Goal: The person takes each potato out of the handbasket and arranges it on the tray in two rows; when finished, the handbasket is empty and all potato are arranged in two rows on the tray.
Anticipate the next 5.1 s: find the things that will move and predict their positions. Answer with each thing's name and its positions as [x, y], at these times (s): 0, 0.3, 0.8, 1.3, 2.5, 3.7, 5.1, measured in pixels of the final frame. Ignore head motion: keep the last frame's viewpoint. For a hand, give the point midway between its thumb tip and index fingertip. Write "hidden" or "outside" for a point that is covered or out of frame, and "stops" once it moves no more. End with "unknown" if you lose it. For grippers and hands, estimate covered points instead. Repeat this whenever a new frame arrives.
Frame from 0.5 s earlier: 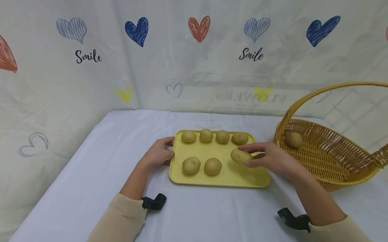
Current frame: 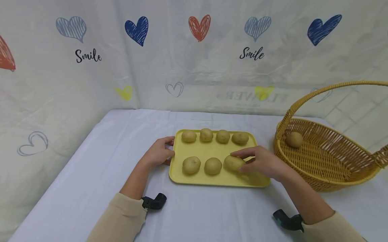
right hand: [239, 163] [236, 164] [235, 166] [236, 167] [248, 154] [280, 136] [303, 123]

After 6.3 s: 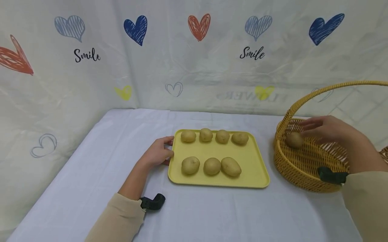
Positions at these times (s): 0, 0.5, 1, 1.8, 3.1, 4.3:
round potato: [295, 140] [293, 139] [291, 138] [295, 129] [307, 131] [302, 139]
right hand: [307, 129] [300, 136] [297, 136] [301, 127] [313, 128] [308, 136]

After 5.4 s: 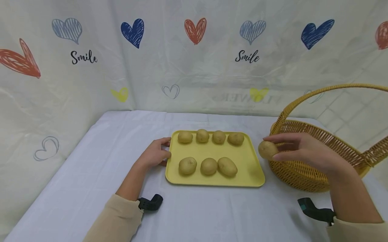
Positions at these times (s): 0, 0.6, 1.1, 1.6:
round potato: [268, 150] [254, 155] [248, 161] hidden
right hand: [274, 148] [260, 155] [250, 162] unknown

